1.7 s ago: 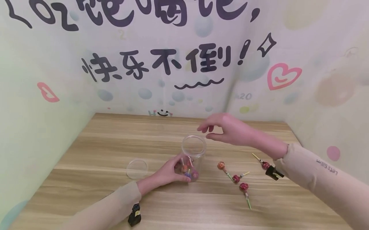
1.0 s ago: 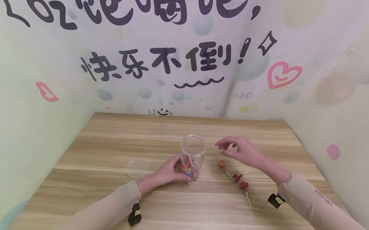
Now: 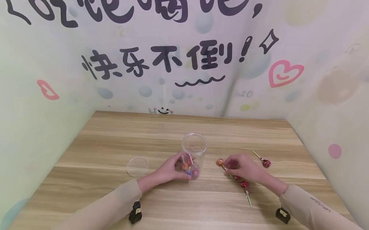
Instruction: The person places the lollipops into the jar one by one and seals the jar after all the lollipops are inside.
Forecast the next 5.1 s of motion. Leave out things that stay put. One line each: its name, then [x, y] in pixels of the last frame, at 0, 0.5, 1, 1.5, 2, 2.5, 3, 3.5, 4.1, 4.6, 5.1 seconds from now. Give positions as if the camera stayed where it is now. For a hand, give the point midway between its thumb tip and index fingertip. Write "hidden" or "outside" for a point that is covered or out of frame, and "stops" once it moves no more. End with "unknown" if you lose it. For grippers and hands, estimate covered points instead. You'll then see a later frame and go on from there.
orange lollipop: [221, 164] [219, 162] [218, 162] [218, 161] [219, 143] [207, 132] [194, 141] [191, 145] [189, 148] [190, 149] hidden
right hand: [224, 170] [222, 166] [222, 163] [222, 162] [224, 146] [212, 133] [202, 140] [197, 142] [195, 144] [193, 144] [192, 142]

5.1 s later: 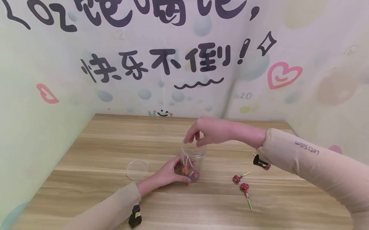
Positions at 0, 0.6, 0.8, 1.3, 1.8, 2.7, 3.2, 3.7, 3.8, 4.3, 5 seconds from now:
red lollipop with yellow stick: [238, 178] [238, 178] [238, 178] [238, 178] [238, 178] [238, 178] [239, 178] [236, 176] [236, 175] [235, 167] [222, 140]
right hand: [191, 144] [201, 133] [208, 130] [224, 136] [233, 152] [239, 172] [238, 176] [238, 175] [238, 175] [237, 168] [225, 142]

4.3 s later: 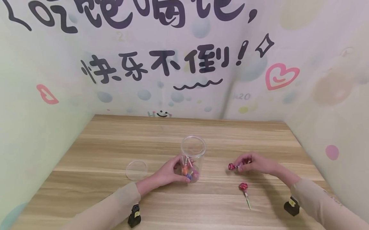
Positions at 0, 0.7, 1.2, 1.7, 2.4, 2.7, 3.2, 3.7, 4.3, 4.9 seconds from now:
red lollipop with yellow stick: [234, 167] [221, 140] [205, 131] [194, 138] [190, 149] [190, 150] hidden hidden hidden hidden
right hand: [236, 168] [224, 142] [210, 132] [199, 137] [193, 147] [193, 148] [192, 148] [192, 147] [204, 138] [224, 143]

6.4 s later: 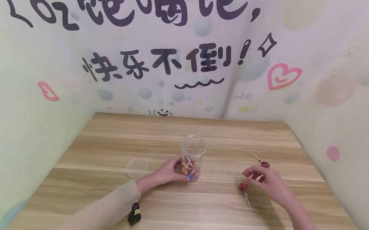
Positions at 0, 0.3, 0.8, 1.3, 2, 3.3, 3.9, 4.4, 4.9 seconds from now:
red lollipop with green stick: [244, 190] [244, 190] [244, 190] [244, 187] [244, 184] [212, 138] [195, 141] [189, 145] [189, 147]
right hand: [244, 177] [247, 183] [247, 191] [244, 191] [247, 188] [217, 140] [200, 141] [194, 144] [193, 145]

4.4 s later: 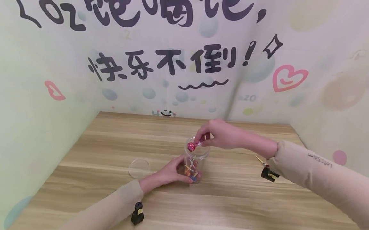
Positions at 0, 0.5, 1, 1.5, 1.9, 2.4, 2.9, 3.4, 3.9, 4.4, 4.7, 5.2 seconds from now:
red lollipop with yellow stick: [263, 163] [263, 163] [263, 163] [263, 163] [263, 163] [263, 163] [263, 163] [263, 163] [261, 168] [252, 167] [248, 165] [247, 164]
right hand: [198, 145] [197, 146] [196, 146] [200, 140] [214, 134] [241, 138] [257, 151] [263, 161] [258, 168] [252, 169] [251, 169] [249, 168]

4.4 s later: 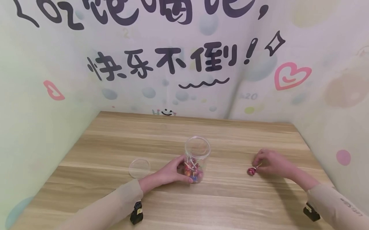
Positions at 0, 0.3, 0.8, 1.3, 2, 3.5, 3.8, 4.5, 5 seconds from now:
red lollipop with yellow stick: [253, 170] [249, 168] [248, 167] [244, 166] [234, 149] [196, 146] [195, 150] [194, 151] hidden
right hand: [253, 169] [252, 169] [250, 168] [249, 168] [240, 150] [200, 142] [199, 145] [197, 147] [196, 146]

